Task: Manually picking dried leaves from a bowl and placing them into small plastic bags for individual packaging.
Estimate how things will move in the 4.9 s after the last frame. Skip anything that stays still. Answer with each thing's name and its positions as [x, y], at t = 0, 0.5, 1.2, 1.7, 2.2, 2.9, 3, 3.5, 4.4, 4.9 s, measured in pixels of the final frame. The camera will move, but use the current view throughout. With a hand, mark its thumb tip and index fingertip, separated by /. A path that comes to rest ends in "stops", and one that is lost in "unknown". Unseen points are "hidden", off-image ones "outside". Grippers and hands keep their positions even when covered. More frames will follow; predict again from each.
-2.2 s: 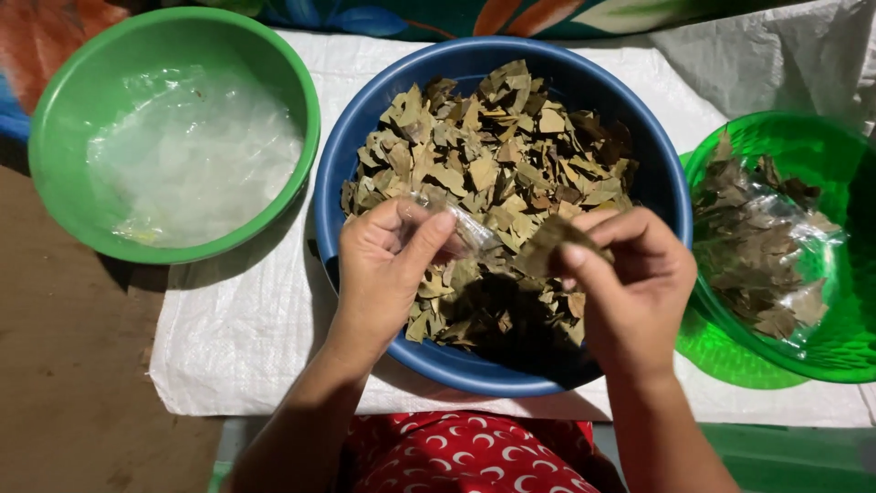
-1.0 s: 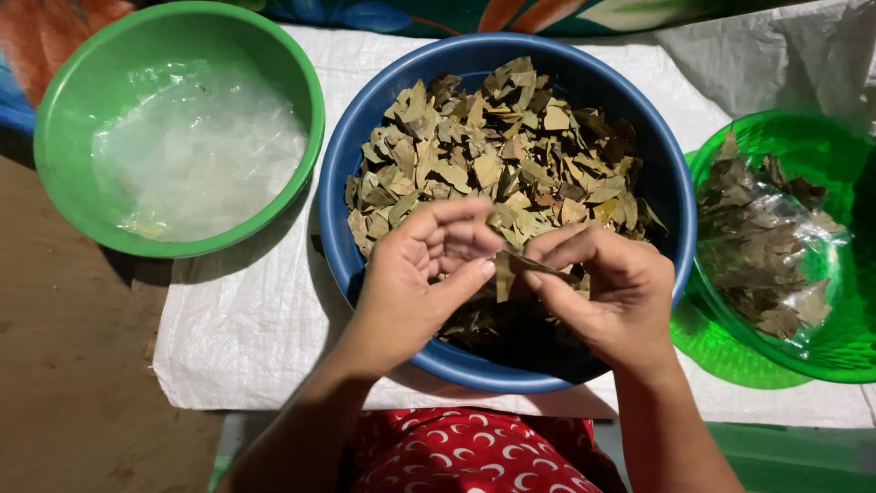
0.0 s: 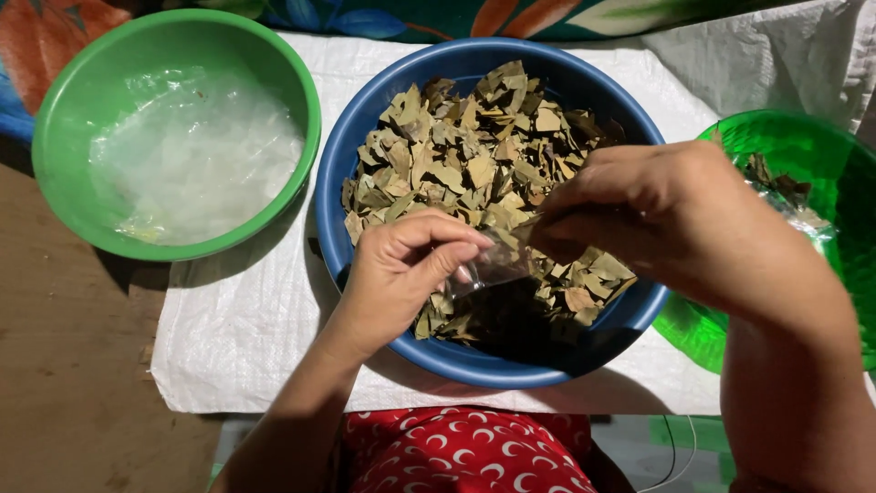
small clear plastic bag: [479, 263] [475, 253] [446, 264] [468, 266] [462, 261] [450, 253] [450, 251] [451, 262] [452, 262] [447, 271]
small bunch of dried leaves: [543, 233] [514, 229] [493, 245] [501, 219] [498, 236] [497, 195] [495, 201] [495, 233] [491, 246] [487, 254]
left hand: [473, 253]/[485, 243] [473, 250]/[464, 240] [473, 272]/[475, 244] [481, 271]/[483, 249] [485, 269]/[486, 240] [472, 258]/[454, 234] [472, 257]/[455, 232] [466, 251]/[456, 233] [456, 242]/[456, 230] [473, 262]/[465, 241]
right hand: [550, 239]/[540, 226] [542, 232]/[525, 220] [494, 253]/[505, 239] [521, 208]/[536, 203] [515, 229]/[511, 224] [523, 194]/[538, 186] [516, 204]/[530, 198] [521, 241]/[510, 227] [503, 250]/[507, 255] [484, 253]/[488, 256]

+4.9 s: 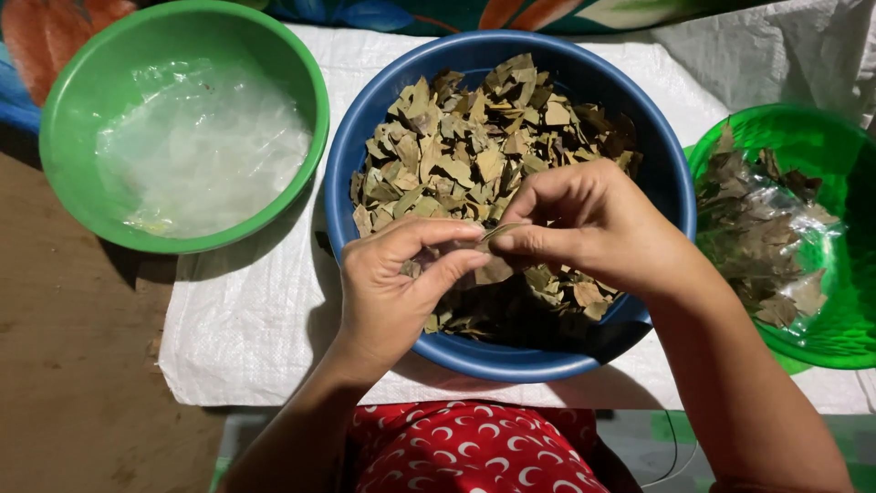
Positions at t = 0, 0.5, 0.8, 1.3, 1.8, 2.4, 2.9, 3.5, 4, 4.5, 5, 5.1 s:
small clear plastic bag: [458, 264] [463, 265] [462, 262] [464, 264] [466, 261] [471, 268] [467, 268] [461, 258] [464, 253] [470, 252] [490, 245] [488, 247]
small bunch of dried leaves: [498, 248] [493, 254] [499, 251] [499, 250] [493, 242] [504, 248] [506, 252] [524, 230] [517, 241] [508, 224] [562, 212] [551, 214]
left hand: [484, 255]/[477, 234] [481, 247]/[472, 230] [491, 259]/[479, 214] [488, 255]/[469, 209] [489, 257]/[474, 213] [491, 256]/[479, 217] [479, 244]/[481, 224] [461, 225]/[467, 206] [459, 214]/[458, 184] [486, 243]/[470, 194] [475, 228]/[479, 222] [476, 231]/[481, 228]
right hand: [496, 246]/[499, 249] [495, 263]/[502, 263] [506, 264]/[508, 260] [504, 260]/[497, 258] [498, 250]/[500, 248] [510, 239]/[512, 244] [510, 247]/[515, 249] [530, 219]/[538, 224] [530, 232]/[533, 233] [518, 229]/[518, 231] [581, 200]/[590, 199] [567, 202]/[575, 203]

